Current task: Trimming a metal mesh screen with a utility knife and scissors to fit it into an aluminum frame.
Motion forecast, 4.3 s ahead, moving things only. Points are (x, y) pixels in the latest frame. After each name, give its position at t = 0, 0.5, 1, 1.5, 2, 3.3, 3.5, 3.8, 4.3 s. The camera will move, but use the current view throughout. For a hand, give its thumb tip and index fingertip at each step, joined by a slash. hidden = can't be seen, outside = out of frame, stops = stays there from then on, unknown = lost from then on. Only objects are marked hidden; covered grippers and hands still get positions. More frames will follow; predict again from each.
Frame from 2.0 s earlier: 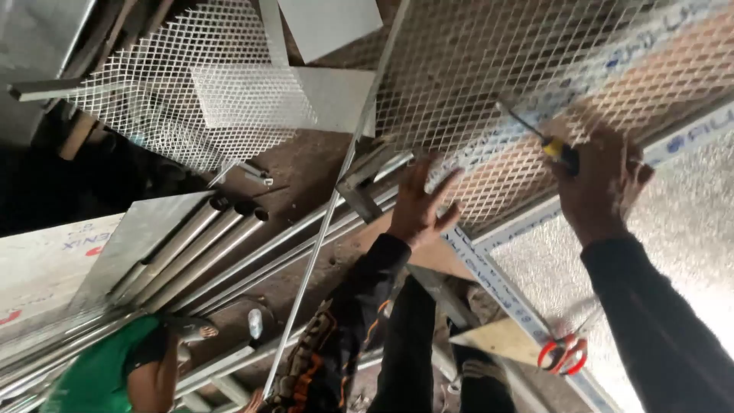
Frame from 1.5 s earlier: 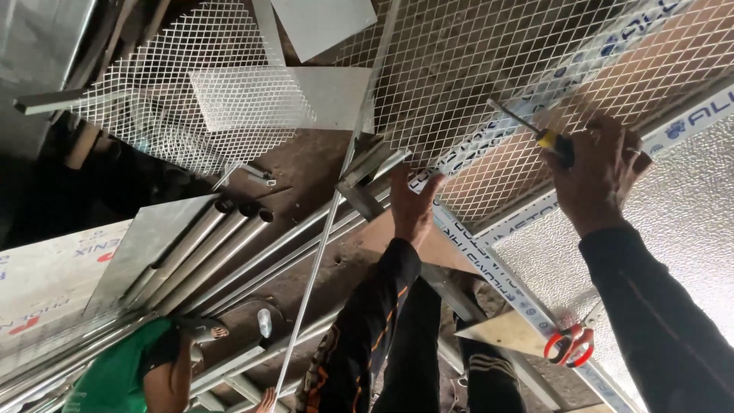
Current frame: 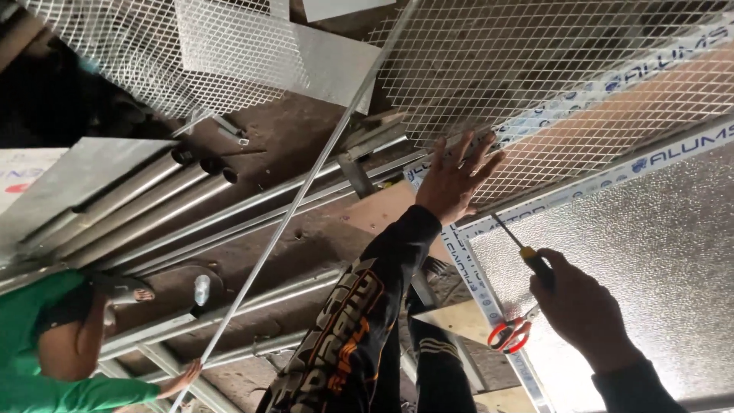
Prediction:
yellow and black screwdriver: (525, 251) (511, 242) (510, 238) (504, 236) (505, 231) (496, 235) (495, 238) (492, 237) (507, 242)
large metal mesh sheet: (573, 75) (558, 68) (555, 66) (562, 53) (558, 49) (564, 55) (575, 52) (562, 60) (569, 53)
left hand: (477, 211)/(502, 151) (476, 209)/(501, 152) (467, 197)/(502, 151) (465, 207)/(500, 153) (465, 211)/(498, 154) (465, 180)/(501, 153) (463, 186)/(501, 155) (458, 188)/(499, 154) (457, 181)/(500, 151)
right hand: (537, 277)/(538, 257) (522, 255)/(526, 262) (513, 241)/(521, 253) (510, 254)/(521, 246) (511, 239)/(521, 244) (497, 249)/(507, 249) (497, 249)/(506, 253) (495, 246)/(503, 252) (512, 253)/(514, 254)

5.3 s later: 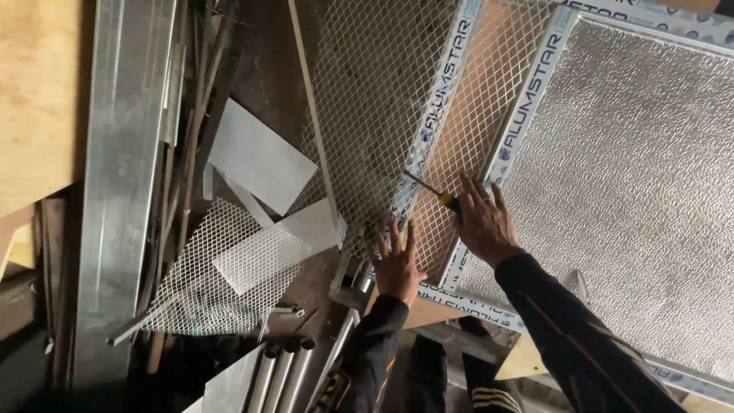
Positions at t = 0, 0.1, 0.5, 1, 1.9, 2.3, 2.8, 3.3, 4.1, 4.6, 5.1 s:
yellow and black screwdriver: (443, 197) (444, 198) (446, 186) (494, 70) (500, 57) (497, 60) (501, 58) (504, 54) (507, 56) (538, 133) (515, 139)
large metal mesh sheet: (413, 98) (412, 101) (415, 100) (400, 112) (403, 110) (403, 111) (404, 115) (400, 105) (401, 106) (409, 108) (406, 112)
left hand: (426, 275)/(412, 220) (427, 276)/(413, 221) (482, 236)/(456, 203) (482, 227)/(455, 194) (481, 230)/(454, 197) (482, 231)/(454, 198) (481, 230)/(454, 197) (510, 181)/(473, 145) (502, 182)/(477, 149) stops
right hand: (457, 217)/(462, 202) (458, 216)/(461, 203) (458, 206)/(461, 175) (505, 86)/(516, 67) (509, 65)/(532, 60) (511, 68)/(529, 57) (511, 67)/(529, 56) (510, 63)/(523, 46) (517, 64)/(524, 53) (559, 151)/(548, 132) (530, 149)/(528, 140)

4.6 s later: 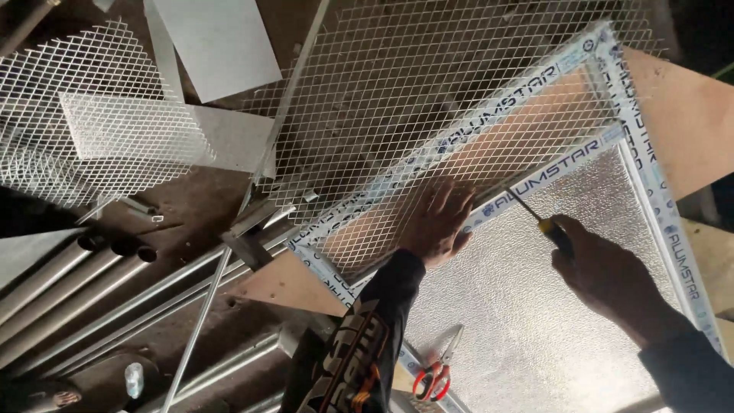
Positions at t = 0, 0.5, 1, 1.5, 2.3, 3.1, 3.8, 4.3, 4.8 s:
yellow and black screwdriver: (545, 225) (528, 218) (526, 212) (521, 209) (513, 217) (511, 222) (545, 201) stops
right hand: (553, 254)/(551, 228) (538, 238)/(534, 225) (534, 228)/(534, 222) (529, 233)/(528, 212) (520, 233)/(520, 229) (522, 239)/(514, 226) (554, 218)/(551, 211) (551, 219)/(547, 210) (548, 218)/(547, 204)

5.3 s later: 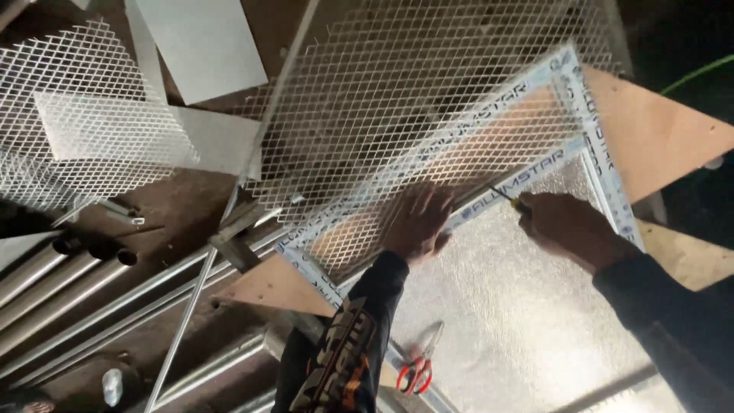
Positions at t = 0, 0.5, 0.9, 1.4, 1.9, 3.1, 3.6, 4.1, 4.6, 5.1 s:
yellow and black screwdriver: (515, 202) (511, 203) (492, 228) (480, 232) (476, 234) (468, 227) (488, 230) (472, 236) (466, 236) (457, 235)
left hand: (451, 232)/(452, 194) (452, 232)/(454, 195) (456, 232)/(445, 195) (453, 231)/(437, 198) stops
right hand: (522, 218)/(523, 210) (518, 216)/(519, 215) (501, 240)/(495, 233) (487, 247)/(482, 238) (485, 245)/(482, 239) (478, 242)/(477, 242) (499, 241)/(490, 230) (480, 252)/(474, 241) (477, 251)/(473, 250) (464, 255)/(465, 248)

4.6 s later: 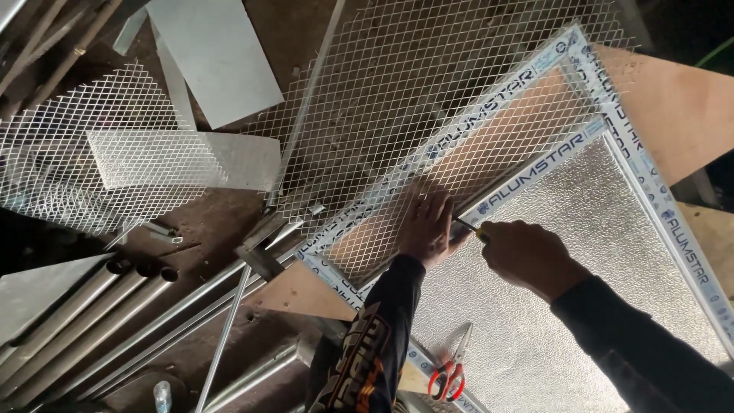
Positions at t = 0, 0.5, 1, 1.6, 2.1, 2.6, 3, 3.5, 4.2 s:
yellow and black screwdriver: (479, 233) (470, 232) (530, 256) hidden hidden (558, 323) (640, 175) (618, 152) (612, 137)
large metal mesh sheet: (424, 115) (420, 118) (423, 113) (443, 115) (427, 109) (432, 114) stops
left hand: (470, 228)/(452, 196) (467, 232)/(452, 198) (469, 230)/(453, 198) (522, 212)/(522, 176) (555, 165)/(565, 120) (559, 169)/(562, 125) (560, 166)/(562, 121) stops
right hand: (491, 247)/(488, 247) (478, 252)/(480, 246) (526, 286)/(529, 258) unknown

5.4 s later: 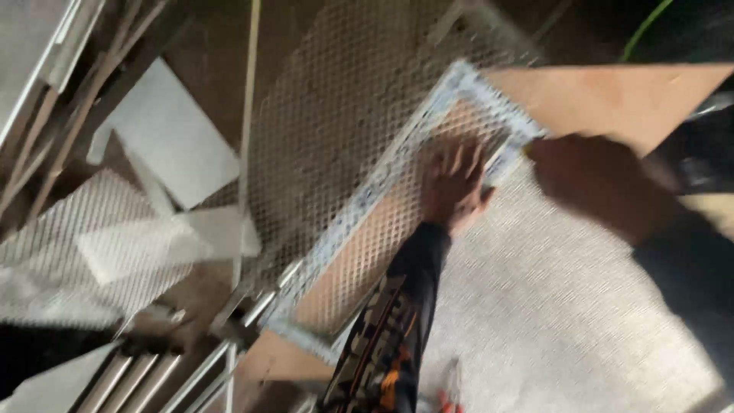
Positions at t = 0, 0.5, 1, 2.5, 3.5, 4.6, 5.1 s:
yellow and black screwdriver: (526, 150) (523, 299) (521, 380) hidden hidden hidden hidden
large metal mesh sheet: (356, 170) (358, 156) (356, 178) (322, 209) (329, 216) (328, 194) (315, 155)
red-handled scissors: (452, 399) (452, 399) (452, 399) (452, 399) (452, 399) (452, 399) (450, 378)
left hand: (494, 184)/(485, 141) (505, 173)/(490, 133) (492, 228)/(475, 188) (289, 302)/(268, 283) (295, 311)/(280, 303) (292, 306)/(279, 290) (261, 294)/(271, 286)

